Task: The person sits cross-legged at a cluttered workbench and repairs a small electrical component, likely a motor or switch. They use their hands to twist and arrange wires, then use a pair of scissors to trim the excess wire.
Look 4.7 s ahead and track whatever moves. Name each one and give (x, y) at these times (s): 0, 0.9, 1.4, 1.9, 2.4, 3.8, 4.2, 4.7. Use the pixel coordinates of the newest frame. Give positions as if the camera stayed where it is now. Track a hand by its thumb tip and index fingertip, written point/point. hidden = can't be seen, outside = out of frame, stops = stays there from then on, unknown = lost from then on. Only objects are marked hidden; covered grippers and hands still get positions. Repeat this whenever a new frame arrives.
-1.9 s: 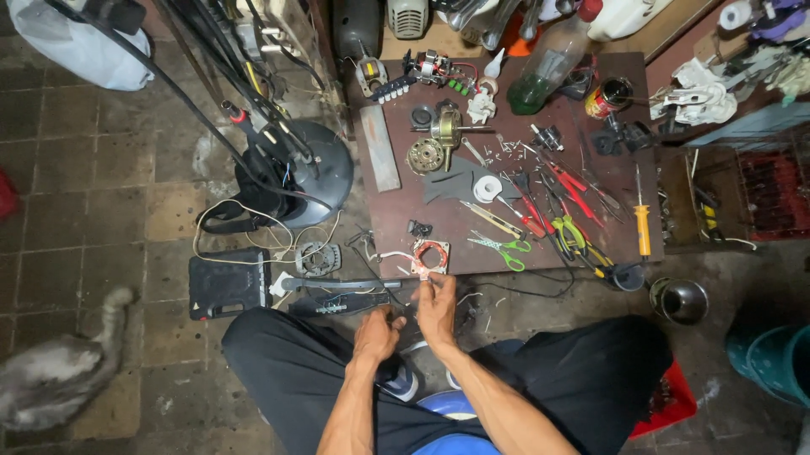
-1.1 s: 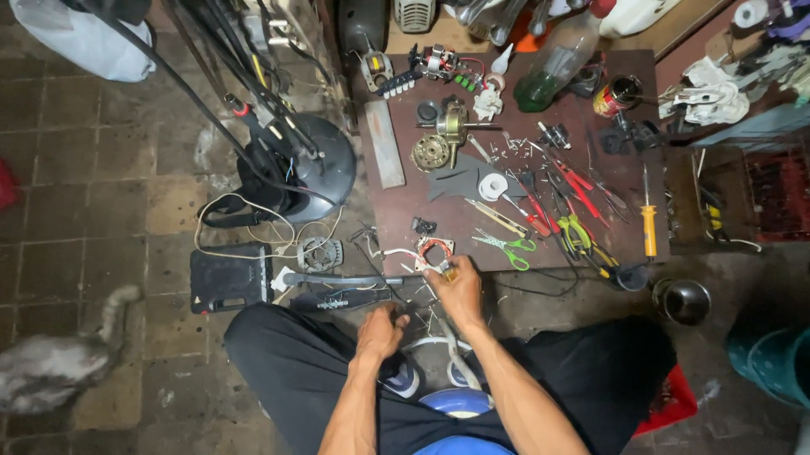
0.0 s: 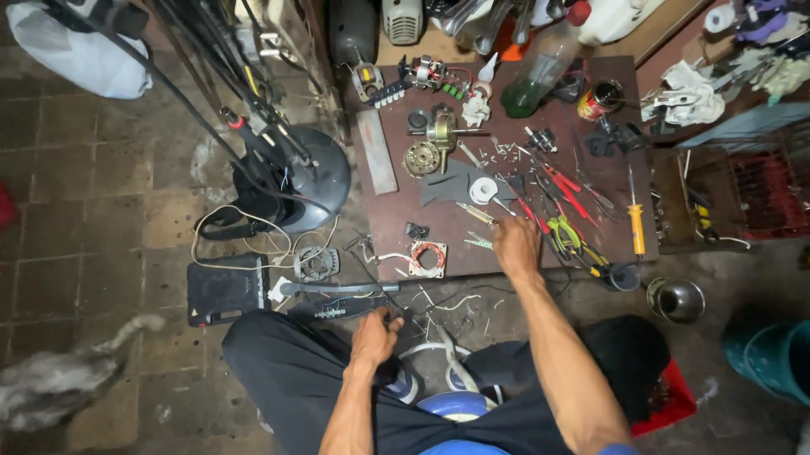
copper-wound motor stator with white leads: (428, 259) (422, 237) (429, 238) (429, 238) (429, 238) (428, 240) (413, 250) (409, 281)
black power plug with cord: (390, 318) (394, 316) (391, 315) (383, 319) (388, 326) (369, 307) (380, 292) (382, 283)
small black capacitor block: (416, 231) (416, 231) (416, 231) (416, 231) (416, 231) (416, 231) (424, 217) (436, 244)
left hand: (399, 321)/(390, 314) (402, 321)/(393, 319) (397, 320)/(386, 314) (394, 320)/(388, 316) (400, 330)/(391, 321) (399, 303)/(388, 294) (402, 285)/(399, 273) (405, 279)/(403, 287)
right hand: (493, 228)/(499, 225) (431, 262)/(425, 216) (438, 268)/(440, 218) (524, 322)/(518, 315) (537, 225)/(542, 216) (442, 266)/(435, 208) (412, 261)/(434, 241) (432, 304)/(436, 269)

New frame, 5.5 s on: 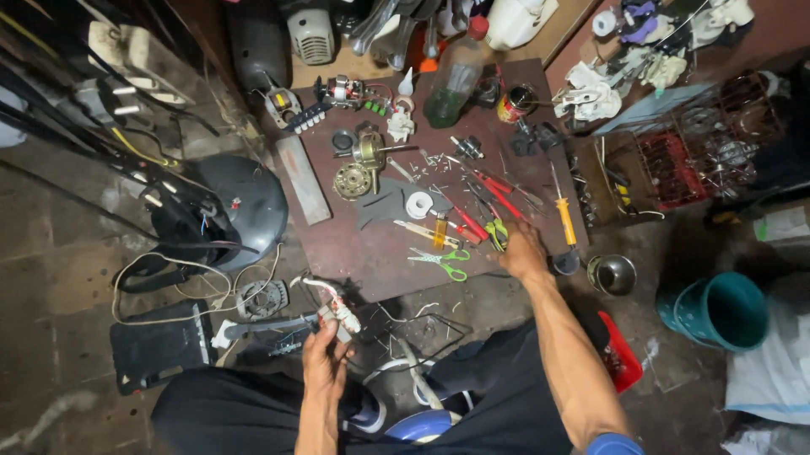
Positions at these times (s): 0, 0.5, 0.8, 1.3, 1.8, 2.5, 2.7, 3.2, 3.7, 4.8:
copper-wound motor stator with white leads: (339, 317) (351, 317) (351, 323) (354, 326) (364, 326) (362, 335) (362, 336) (366, 339) (372, 342) (376, 352)
yellow-green handled cutting pliers: (497, 231) (427, 310) (414, 321) (420, 319) (421, 321) (438, 326) (433, 329) (438, 331) (444, 335) (459, 342)
black power plug with cord: (313, 325) (320, 328) (319, 339) (322, 341) (326, 340) (318, 357) (316, 356) (316, 353) (319, 352) (320, 360)
small black capacitor block: (351, 292) (339, 298) (328, 303) (296, 318) stops
left hand: (335, 323)/(338, 317) (356, 324)/(344, 325) (364, 330)/(347, 317) (375, 342)/(347, 309) (383, 347)/(346, 308) (382, 361)/(340, 323) (386, 362)/(342, 321) (389, 362)/(362, 320) (388, 368)/(374, 324) (397, 380)/(355, 321)
right hand: (488, 257)/(504, 219) (432, 319)/(426, 299) (419, 327)/(413, 309) (427, 323)/(419, 310) (429, 328)/(418, 312) (435, 325)/(431, 313) (433, 331)/(426, 317) (440, 336)/(429, 322) (442, 340)/(431, 323) (455, 344)/(447, 326)

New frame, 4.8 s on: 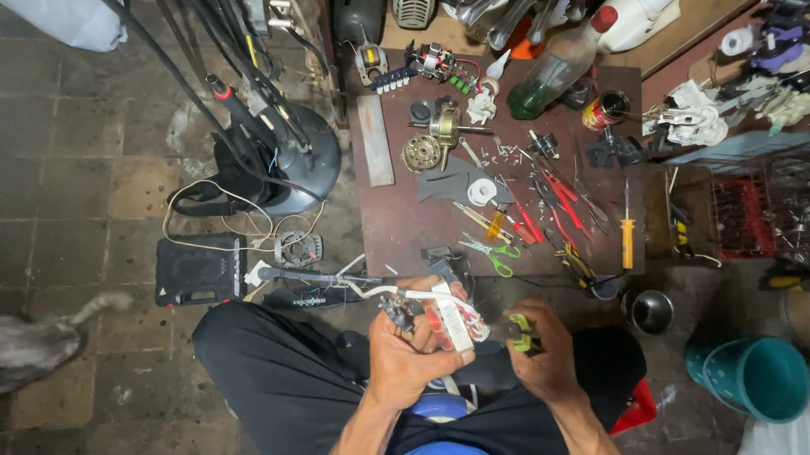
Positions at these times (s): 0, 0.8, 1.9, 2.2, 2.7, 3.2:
copper-wound motor stator with white leads: (452, 321) (455, 326) (454, 324) (452, 324) (445, 307) (439, 302)
yellow-green handled cutting pliers: (519, 334) (519, 337) (522, 340) (521, 340) (538, 319) (548, 254)
left hand: (471, 353)/(438, 286) (470, 359)/(442, 287) (464, 358)/(436, 288) (465, 358)/(437, 288) (462, 344)/(430, 286) (458, 338)/(429, 277)
right hand: (511, 335)/(509, 316) (511, 335)/(510, 316) (521, 341)/(517, 317) (520, 353)/(515, 318) (523, 322)/(531, 305) (536, 261)/(555, 259)

